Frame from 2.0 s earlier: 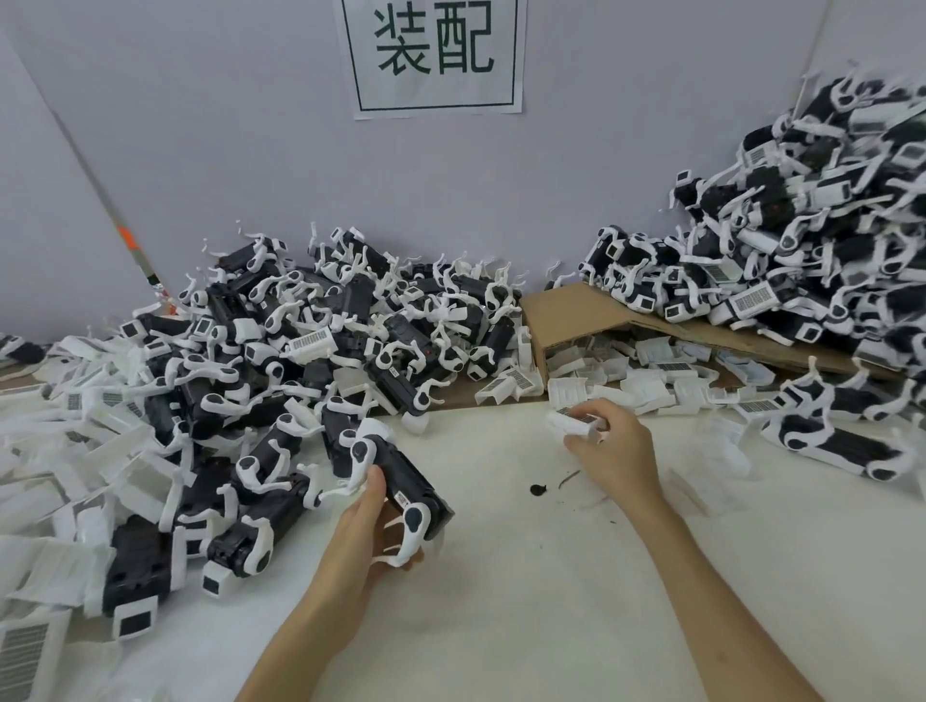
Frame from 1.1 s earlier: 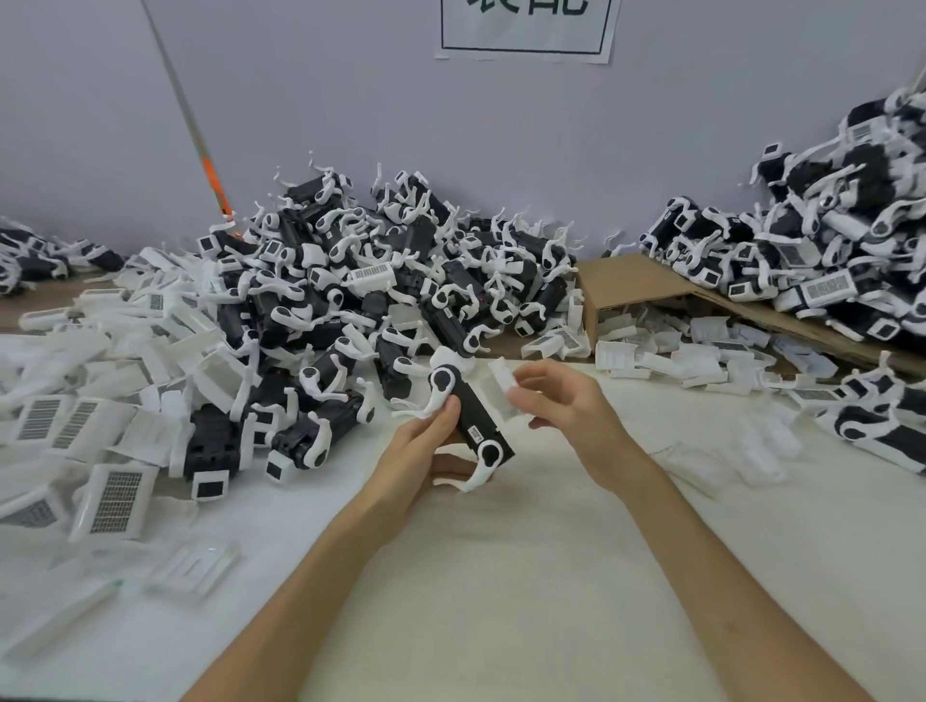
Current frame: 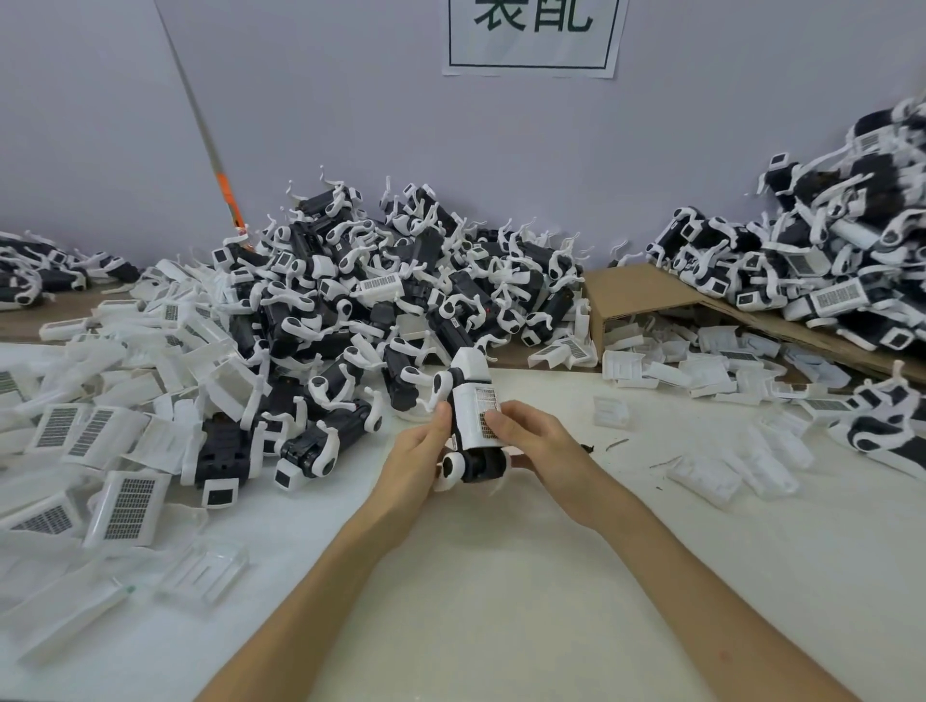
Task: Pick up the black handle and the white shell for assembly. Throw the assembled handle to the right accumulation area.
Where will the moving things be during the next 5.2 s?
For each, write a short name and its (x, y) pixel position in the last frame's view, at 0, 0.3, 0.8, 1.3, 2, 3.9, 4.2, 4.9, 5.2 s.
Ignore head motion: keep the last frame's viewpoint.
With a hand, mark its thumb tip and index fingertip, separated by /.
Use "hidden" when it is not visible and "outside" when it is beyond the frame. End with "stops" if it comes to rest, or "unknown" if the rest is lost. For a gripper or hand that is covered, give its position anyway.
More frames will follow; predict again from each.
black handle with white legs: (473, 423) (480, 418) (480, 410) (472, 408) (498, 436) hidden hidden hidden hidden
white shell with grid panel: (476, 414) (481, 413) (483, 413) (477, 418) (502, 435) hidden hidden hidden hidden
black handle with white legs: hidden hidden hidden hidden hidden hidden hidden (486, 311) (547, 346)
left hand: (449, 400)/(489, 423) (476, 405)/(497, 408) (493, 433)/(491, 417) (489, 429)/(479, 422) (491, 423)/(484, 422) unknown
right hand: (485, 410)/(470, 419) (487, 409)/(466, 419) (485, 418)/(474, 415) (482, 422)/(490, 371) (509, 413)/(511, 391) unknown

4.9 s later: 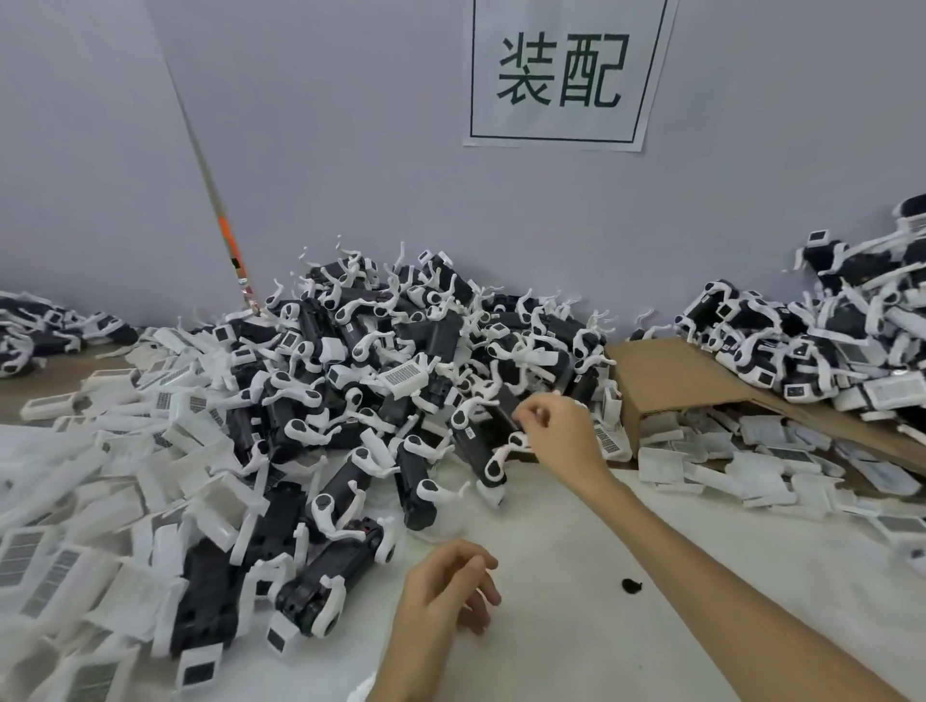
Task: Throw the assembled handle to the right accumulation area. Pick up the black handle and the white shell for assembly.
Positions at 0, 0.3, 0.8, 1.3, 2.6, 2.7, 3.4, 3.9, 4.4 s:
black handle with white legs: (512, 410) (595, 482) (583, 518) (521, 520) (551, 528) (556, 535) (596, 566) (583, 561) (559, 538)
white shell with grid panel: hidden hidden hidden hidden (616, 512) (613, 517) (609, 529) (575, 535) (553, 530)
left hand: (484, 567)/(492, 572) (491, 580)/(507, 593) (549, 517)/(563, 519) (493, 503)/(540, 503) (552, 543)/(574, 533) (558, 546)/(578, 543) (573, 604)/(616, 559) (581, 575)/(596, 550) (581, 572)/(568, 522)
right hand: (524, 410)/(513, 422) (619, 442)/(614, 454) (650, 495)/(644, 495) (636, 512)/(622, 485) (623, 503)/(598, 488) (629, 503)/(600, 488) (614, 515)/(605, 488) (595, 532)/(585, 498) (575, 534)/(548, 515)

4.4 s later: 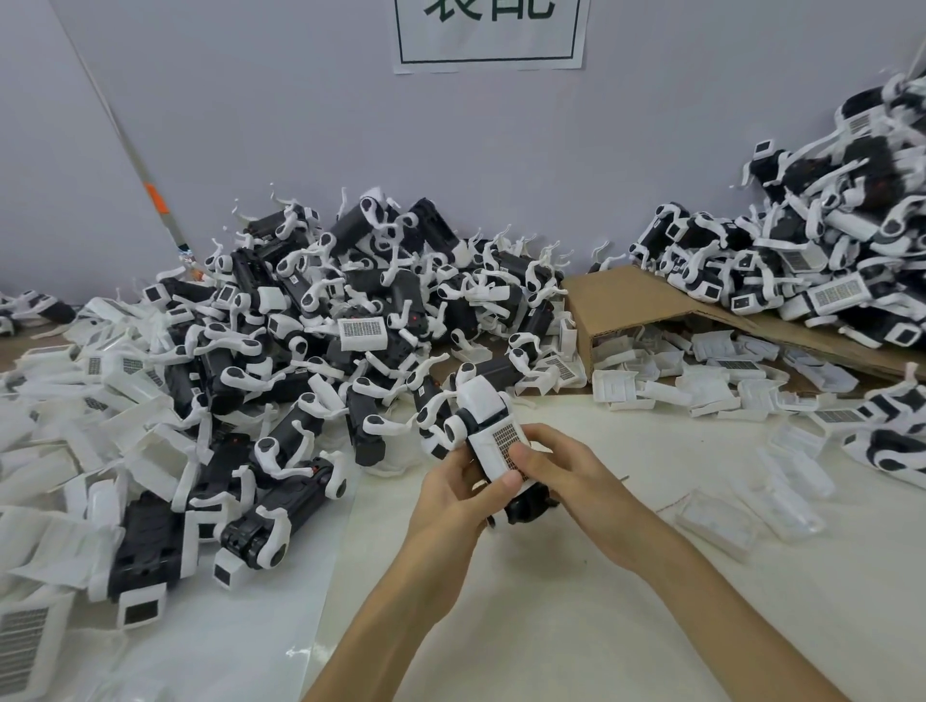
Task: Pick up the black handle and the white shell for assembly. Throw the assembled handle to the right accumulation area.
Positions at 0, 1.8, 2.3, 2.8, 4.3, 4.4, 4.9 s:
black handle with white legs: (499, 449) (576, 413) hidden hidden hidden hidden hidden
white shell with grid panel: (501, 447) (557, 402) hidden hidden hidden hidden hidden
black handle with white legs: (498, 371) (498, 371) (498, 371) (498, 371) (505, 469) stops
left hand: (519, 475)/(511, 436) (500, 508)/(503, 457) unknown
right hand: (511, 439)/(491, 431) (587, 404)/(565, 410) unknown

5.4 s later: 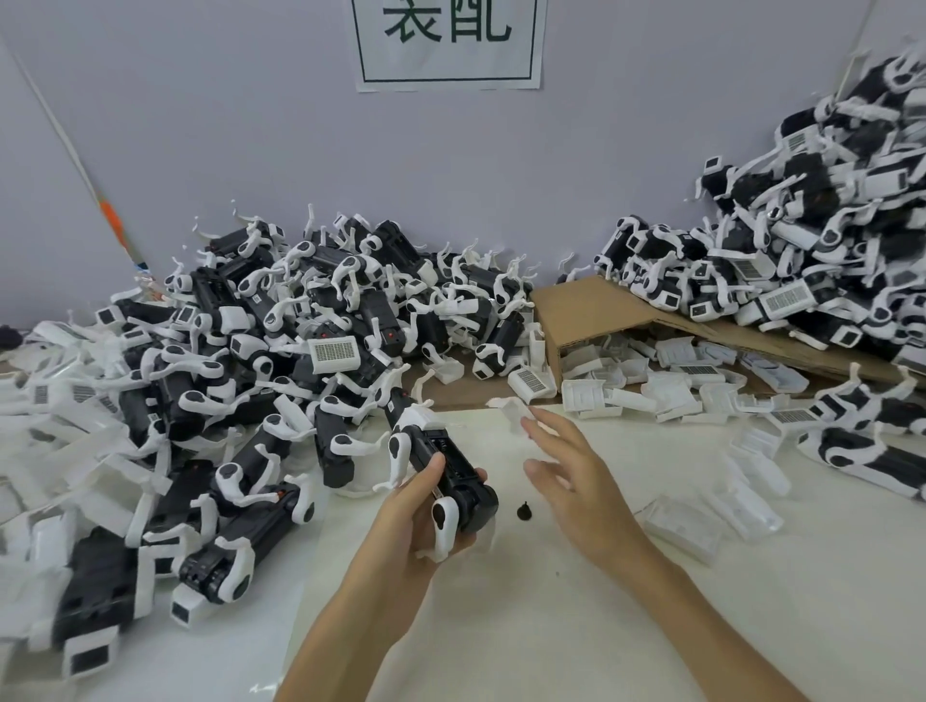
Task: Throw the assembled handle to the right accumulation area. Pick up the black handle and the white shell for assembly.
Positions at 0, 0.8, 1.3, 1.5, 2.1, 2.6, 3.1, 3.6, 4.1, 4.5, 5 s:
black handle with white legs: (449, 479) (462, 470) (463, 484) (471, 484) (503, 513) (502, 505) (462, 471) (492, 467) (492, 465) (491, 469) (501, 474)
white shell with grid panel: (515, 414) (499, 466) (490, 468) (492, 460) (516, 489) (510, 482) (462, 447) (491, 445) (493, 445) (490, 449) (504, 458)
left hand: (448, 458)/(470, 455) (488, 501)/(493, 474) (483, 478)/(494, 461) (485, 470)/(500, 467) (489, 472)/(531, 490) (485, 465)/(527, 474) (453, 452)/(484, 464) (486, 465)/(514, 473) (481, 463)/(513, 479) (480, 466)/(509, 477) (492, 472)/(518, 488)
right hand: (529, 455)/(518, 414) (515, 459)/(507, 456) (506, 496)/(487, 432) (502, 499)/(490, 427) (517, 492)/(473, 463) (531, 474)/(488, 440) (510, 529)/(471, 428) (481, 498)/(496, 430) (482, 497)/(499, 432) (478, 496)/(488, 428) (488, 492)/(494, 428)

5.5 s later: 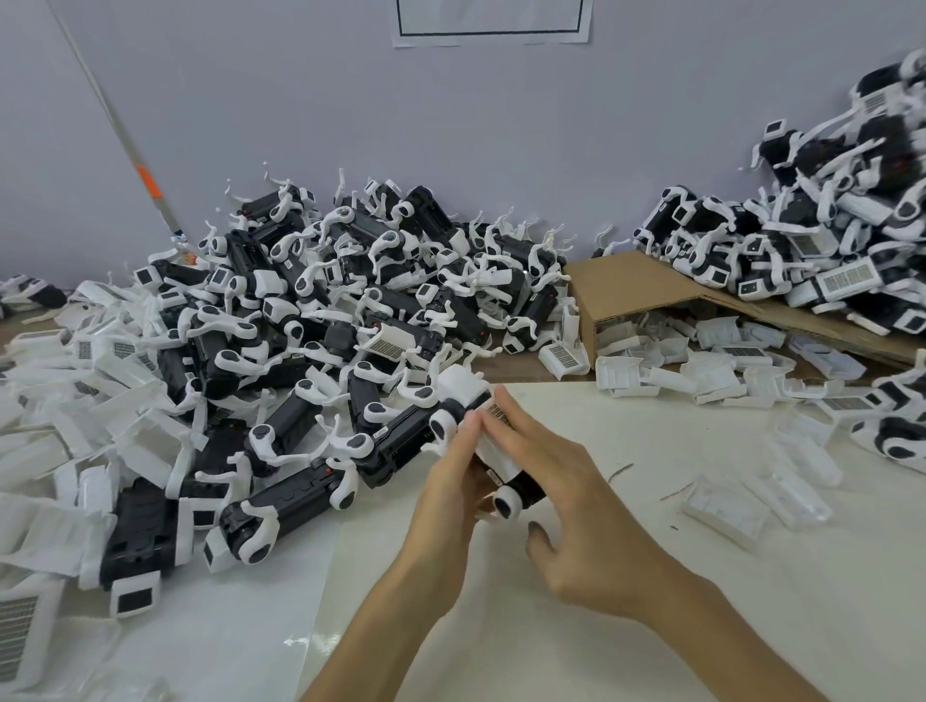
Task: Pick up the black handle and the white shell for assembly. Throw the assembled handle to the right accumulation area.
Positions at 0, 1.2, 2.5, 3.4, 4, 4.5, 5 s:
black handle with white legs: (489, 441) (525, 439) (521, 442) hidden hidden hidden hidden
white shell with grid panel: (496, 441) (527, 456) (506, 465) hidden hidden hidden hidden
black handle with white legs: (396, 443) (396, 443) (396, 443) (396, 443) (396, 443) (396, 443) (411, 458)
left hand: (489, 412)/(527, 420) (537, 456)/(536, 434) (505, 481)/(515, 431) unknown
right hand: (532, 523)/(482, 411) (539, 428)/(519, 428) (561, 427)/(532, 413) unknown

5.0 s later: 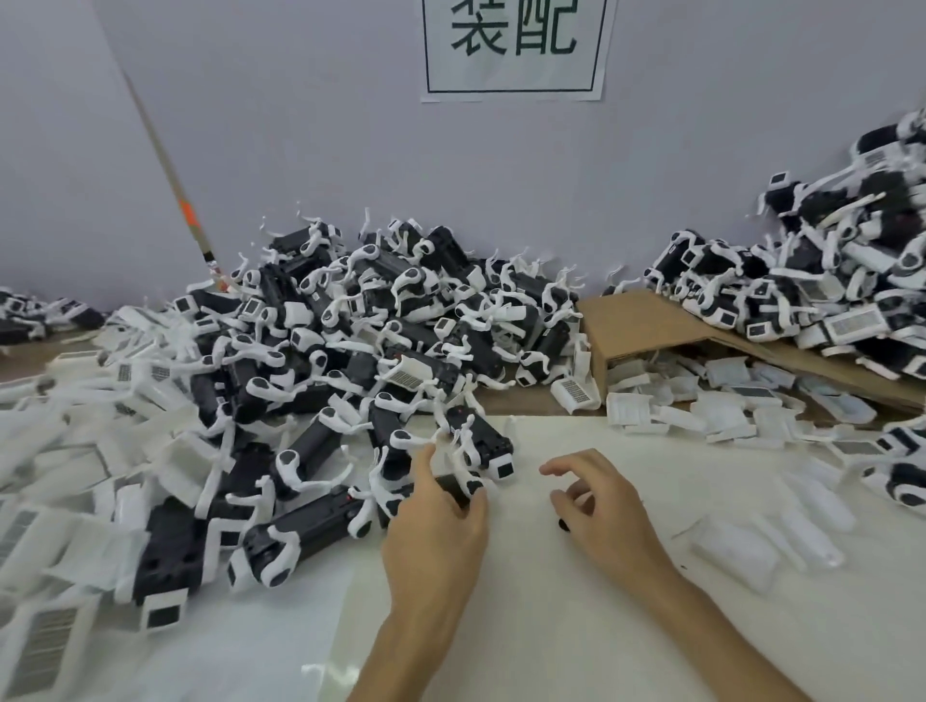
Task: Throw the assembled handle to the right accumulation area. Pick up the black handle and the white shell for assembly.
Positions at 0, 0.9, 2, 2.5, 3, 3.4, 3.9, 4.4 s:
black handle with white legs: (431, 489) (492, 459) (506, 451) (539, 480) (548, 495) (485, 461) (490, 468) (530, 482)
white shell with grid panel: (735, 553) (735, 553) (735, 553) (735, 553) (735, 553) (735, 553) (718, 543) (584, 436)
left hand: (477, 478)/(440, 437) (452, 440)/(449, 506) (484, 447)/(531, 449) (540, 491)/(541, 470) (547, 507)/(558, 487) (463, 443)/(491, 433) (467, 448)/(492, 444) (517, 460)/(534, 455)
right hand: (555, 493)/(537, 476) (503, 515)/(516, 443) (535, 479)/(524, 448) (541, 471)/(548, 484) (553, 452)/(566, 490) (559, 462)/(541, 455) (681, 553)/(675, 515) (590, 454)/(627, 462)

